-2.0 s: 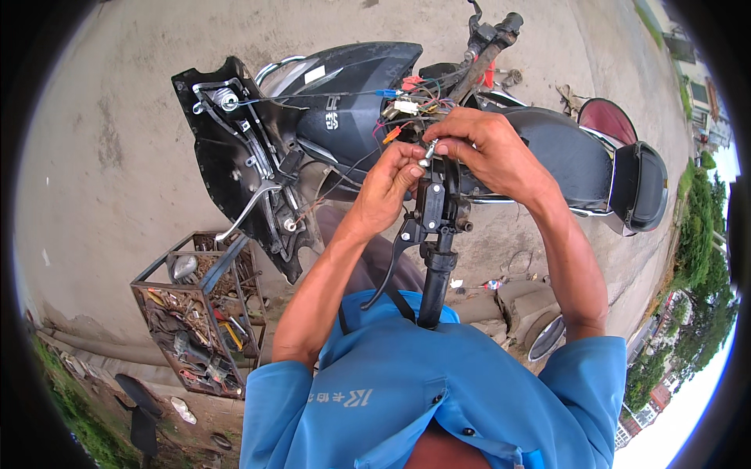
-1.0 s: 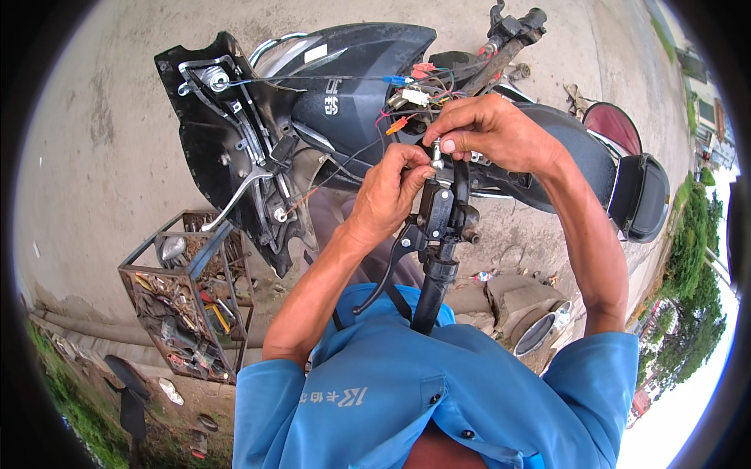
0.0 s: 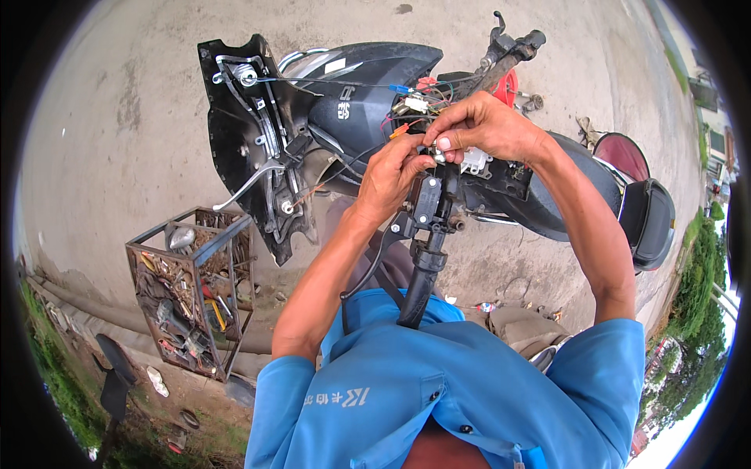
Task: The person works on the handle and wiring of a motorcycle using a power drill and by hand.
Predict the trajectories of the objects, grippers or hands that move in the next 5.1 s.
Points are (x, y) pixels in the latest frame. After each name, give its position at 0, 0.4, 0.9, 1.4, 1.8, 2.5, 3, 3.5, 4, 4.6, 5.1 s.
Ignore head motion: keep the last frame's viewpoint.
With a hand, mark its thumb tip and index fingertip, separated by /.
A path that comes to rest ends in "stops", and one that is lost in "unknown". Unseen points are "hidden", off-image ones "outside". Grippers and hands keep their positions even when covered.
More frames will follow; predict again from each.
silver banjo bolt and brake hose fitting: (438, 155) (446, 159) (441, 163) (401, 142) (397, 143) (388, 140) (383, 139) (397, 147) (412, 156) (405, 172) (408, 174)
left hand: (431, 161)/(428, 143) (433, 157)/(431, 143) (433, 166)/(434, 146) (380, 151)/(386, 140) (375, 160)/(384, 154) (382, 150)/(380, 145) (381, 150)/(374, 145) (401, 154)/(390, 152) (411, 157)/(399, 154) (406, 173)/(402, 165) (410, 178)/(409, 166)
right hand: (438, 143)/(428, 142) (444, 152)/(436, 149) (439, 154)/(432, 153) (406, 150)/(397, 142) (409, 146)/(397, 134) (401, 143)/(390, 130) (395, 140)/(383, 127) (407, 141)/(392, 137) (422, 153)/(405, 146) (425, 162)/(421, 160) (426, 167)/(410, 166)

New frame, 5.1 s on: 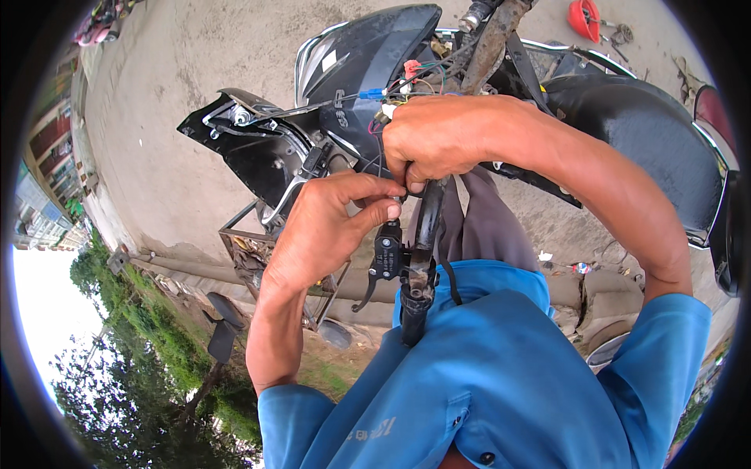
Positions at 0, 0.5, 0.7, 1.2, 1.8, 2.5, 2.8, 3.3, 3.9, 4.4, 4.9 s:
silver banjo bolt and brake hose fitting: (395, 200) (390, 214) (389, 214) (391, 212) (392, 210) (392, 210) (394, 207) (399, 204) (415, 197) (430, 195) (427, 193)
left hand: (393, 209)/(395, 191) (395, 203)/(395, 190) (398, 203)/(397, 191) (394, 200)/(399, 186) (396, 197)/(397, 181) (400, 195)/(397, 192) (400, 189)/(405, 192) (404, 189)/(407, 190) (418, 173)/(432, 174) (429, 168)/(446, 167) (427, 168)/(438, 171)
right hand: (421, 186)/(407, 182) (418, 186)/(402, 182) (417, 187)/(403, 181) (419, 189)/(405, 184) (418, 184)/(403, 183) (419, 174)/(402, 175) (421, 173)/(405, 173) (419, 167)/(405, 165) (401, 189)/(420, 178) (400, 192)/(421, 184) (412, 197)/(427, 183)

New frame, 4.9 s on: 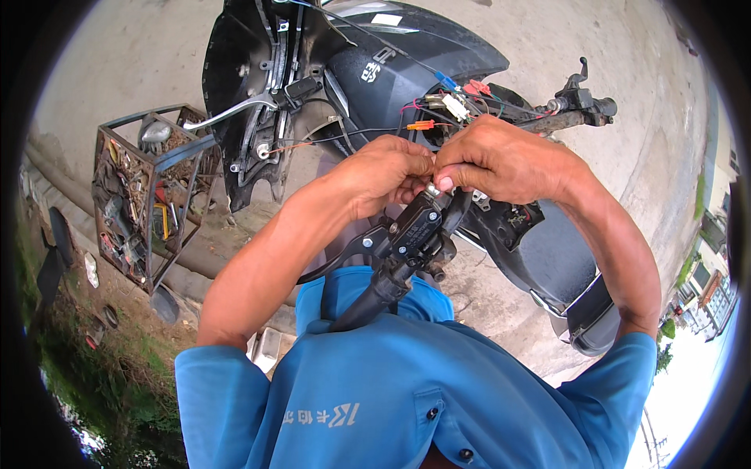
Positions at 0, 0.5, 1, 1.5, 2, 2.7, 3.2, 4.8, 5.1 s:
silver banjo bolt and brake hose fitting: (433, 188) (436, 184) (434, 188) (433, 186) (431, 189) (424, 189) (448, 182) hidden (462, 179)
left hand: (433, 166)/(443, 174) (431, 161)/(439, 168) (431, 164)/(442, 171) (426, 160)/(441, 170) (401, 144)/(415, 147) (402, 186)/(404, 179) (307, 254)/(290, 232) (202, 226)/(204, 217) (207, 193)/(217, 171)
right hand: (443, 185)/(448, 180) (450, 191)/(433, 171) (436, 183)/(437, 175) (426, 172)/(442, 176) (418, 172)/(435, 170) (423, 171)/(445, 172) (439, 151)/(477, 166) (488, 147)/(514, 178) (563, 199)/(540, 209)

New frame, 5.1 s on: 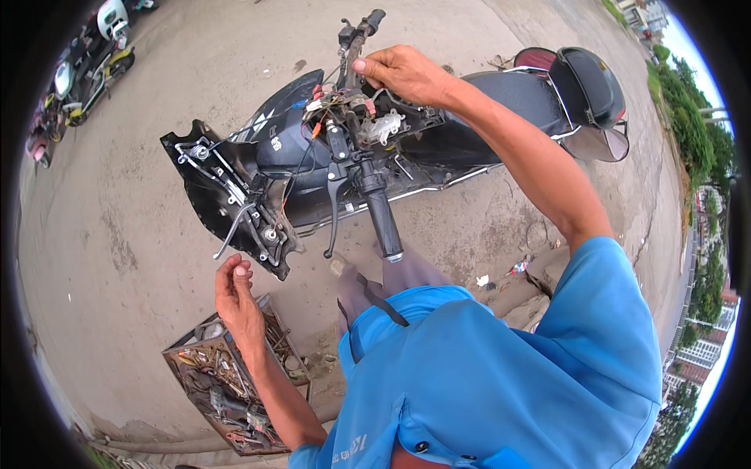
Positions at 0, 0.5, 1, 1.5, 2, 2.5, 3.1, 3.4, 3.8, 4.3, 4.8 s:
left hand: (239, 266)/(240, 258) (285, 129)/(280, 140) (279, 122)/(263, 133) (247, 137)/(238, 151) (428, 25)/(420, 15) (604, 167)/(604, 166) (616, 114)/(617, 109) (587, 82)/(583, 78) (551, 69)/(546, 68) (520, 82)/(518, 83) (508, 89)/(506, 91)
right hand: (356, 65)/(380, 84) (494, 287)/(492, 299) (509, 297)/(505, 307) (475, 325)/(471, 333) (508, 299)/(504, 305) (584, 166)/(579, 170) (607, 180)/(605, 178) (589, 100)/(587, 100) (548, 51)/(548, 53) (521, 42)/(521, 44) (505, 47)/(506, 49)

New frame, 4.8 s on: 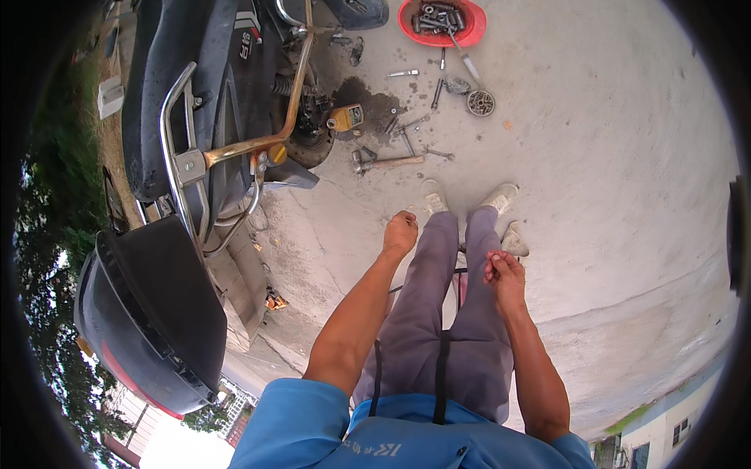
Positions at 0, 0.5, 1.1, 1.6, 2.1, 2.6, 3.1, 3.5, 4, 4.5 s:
small open-end wrench: (439, 154) (439, 154) (439, 154) (439, 154) (439, 154) (439, 154) (438, 157) (491, 249) (645, 310) hidden
left hand: (409, 221)/(409, 218) (414, 229)/(416, 225) (391, 246)/(393, 241) (403, 249)/(404, 247) (407, 240)/(408, 238) (439, 176)/(438, 180) (447, 161)/(439, 166) (482, 250)/(480, 249) (617, 306)/(616, 294) unknown
right hand: (495, 256)/(489, 256) (494, 251)/(487, 252) (482, 261)/(475, 262) (478, 269)/(474, 269) (477, 262)/(472, 263) (480, 231)/(472, 234) (495, 215)/(487, 217) (503, 253)/(497, 249) (630, 297)/(621, 291) unknown

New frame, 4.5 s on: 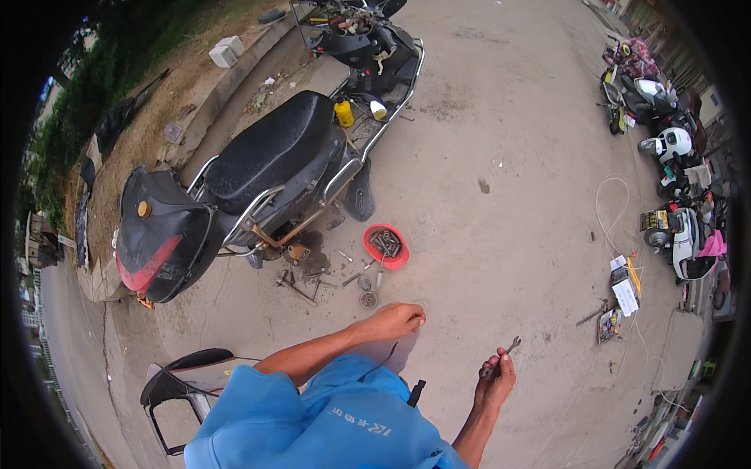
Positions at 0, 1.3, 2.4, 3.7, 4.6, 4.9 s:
small open-end wrench: (501, 356) (509, 34) outside outside (341, 3) outside
left hand: (422, 316)/(421, 315) (425, 57)/(427, 59) (318, 14)/(302, 11) (312, 8)/(306, 8) (333, 23)/(318, 25) (334, 24)/(319, 27)
right hand: (508, 354)/(501, 350) (511, 29)/(506, 33) outside outside/(339, 2) (339, 7)/(337, 11) outside

